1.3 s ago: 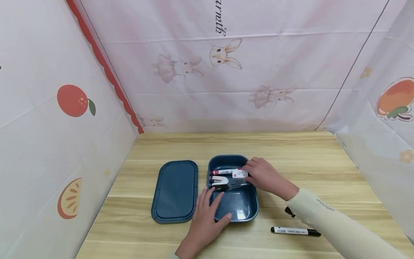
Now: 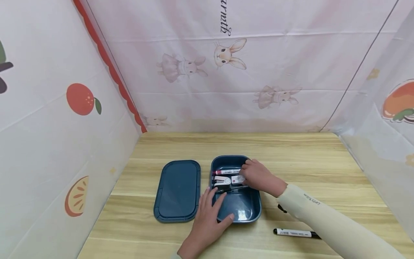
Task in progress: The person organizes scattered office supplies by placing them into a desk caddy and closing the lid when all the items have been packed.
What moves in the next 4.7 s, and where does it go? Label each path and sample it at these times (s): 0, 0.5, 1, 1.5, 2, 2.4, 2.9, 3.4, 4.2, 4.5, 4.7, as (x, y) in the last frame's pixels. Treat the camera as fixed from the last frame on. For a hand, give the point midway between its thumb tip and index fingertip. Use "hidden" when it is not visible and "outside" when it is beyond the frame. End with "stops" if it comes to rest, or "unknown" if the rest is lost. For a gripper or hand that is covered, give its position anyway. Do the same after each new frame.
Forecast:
right hand: (239, 180) (239, 180) (237, 179) (236, 179) (238, 182) (246, 184) (259, 189) (271, 201) (287, 217) (293, 224) (294, 227)

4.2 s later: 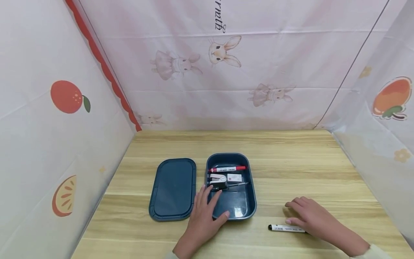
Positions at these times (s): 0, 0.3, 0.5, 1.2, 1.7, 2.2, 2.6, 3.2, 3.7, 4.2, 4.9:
black-capped white marker: (292, 229) (292, 229) (292, 229) (293, 228) (293, 226) (293, 222) (291, 215) (281, 204) (268, 198) (256, 193) (243, 192)
right hand: (281, 213) (287, 219) (288, 223) (296, 229) (302, 228) (303, 226) (303, 221) (293, 212) (279, 204) (267, 199) (254, 194)

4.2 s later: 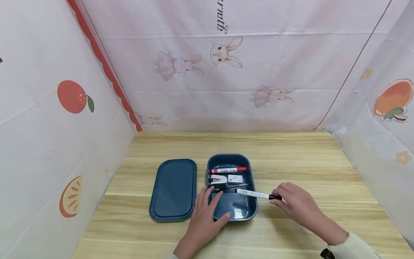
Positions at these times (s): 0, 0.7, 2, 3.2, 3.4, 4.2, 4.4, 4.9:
black-capped white marker: (257, 194) (245, 193) (232, 194) stops
right hand: (268, 200) (256, 195) (238, 193) (240, 193) (239, 193) (233, 198) (231, 200) (223, 205)

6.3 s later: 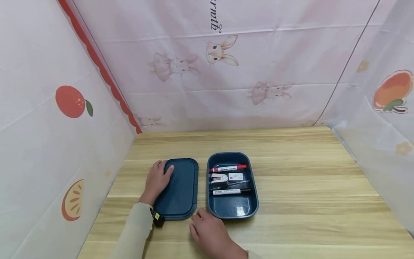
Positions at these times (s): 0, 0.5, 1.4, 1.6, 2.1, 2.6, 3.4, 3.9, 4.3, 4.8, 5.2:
dark blue plastic lid: (175, 189) (176, 188) (174, 187) (175, 189) (173, 189) (168, 189) (182, 181) (204, 178) (220, 181) (231, 182) (233, 181)
left hand: (167, 163) (165, 162) (164, 161) (163, 162) (161, 163) (153, 163) (160, 157) (179, 153) (196, 154) (207, 154) (209, 153)
right hand: (190, 223) (188, 216) (189, 203) (189, 200) (187, 196) (183, 197) (201, 182) (226, 179) (242, 187) (253, 191) (255, 187)

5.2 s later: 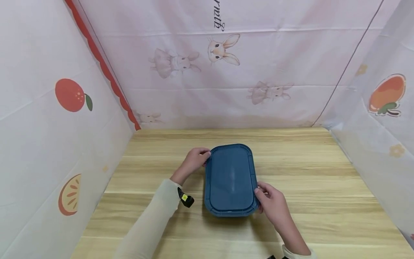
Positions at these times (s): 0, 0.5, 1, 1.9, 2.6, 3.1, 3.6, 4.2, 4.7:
dark blue plastic lid: (231, 179) (232, 176) (231, 174) (228, 172) (233, 163) (248, 169) (245, 170) (232, 175) (229, 178)
left hand: (208, 151) (242, 143) (249, 147) (244, 143) (239, 130) (246, 131) (228, 133) (208, 147) (205, 153)
right hand: (252, 186) (251, 181) (247, 180) (242, 180) (245, 173) (250, 179) (258, 193) (254, 192) (251, 194)

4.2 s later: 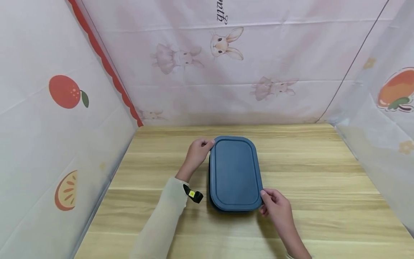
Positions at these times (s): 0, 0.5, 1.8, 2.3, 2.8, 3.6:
left hand: (211, 145) (208, 151) (208, 153) (208, 153) (208, 151) (235, 183)
right hand: (258, 190) (255, 192) (254, 192) (254, 192) (255, 186) (233, 155)

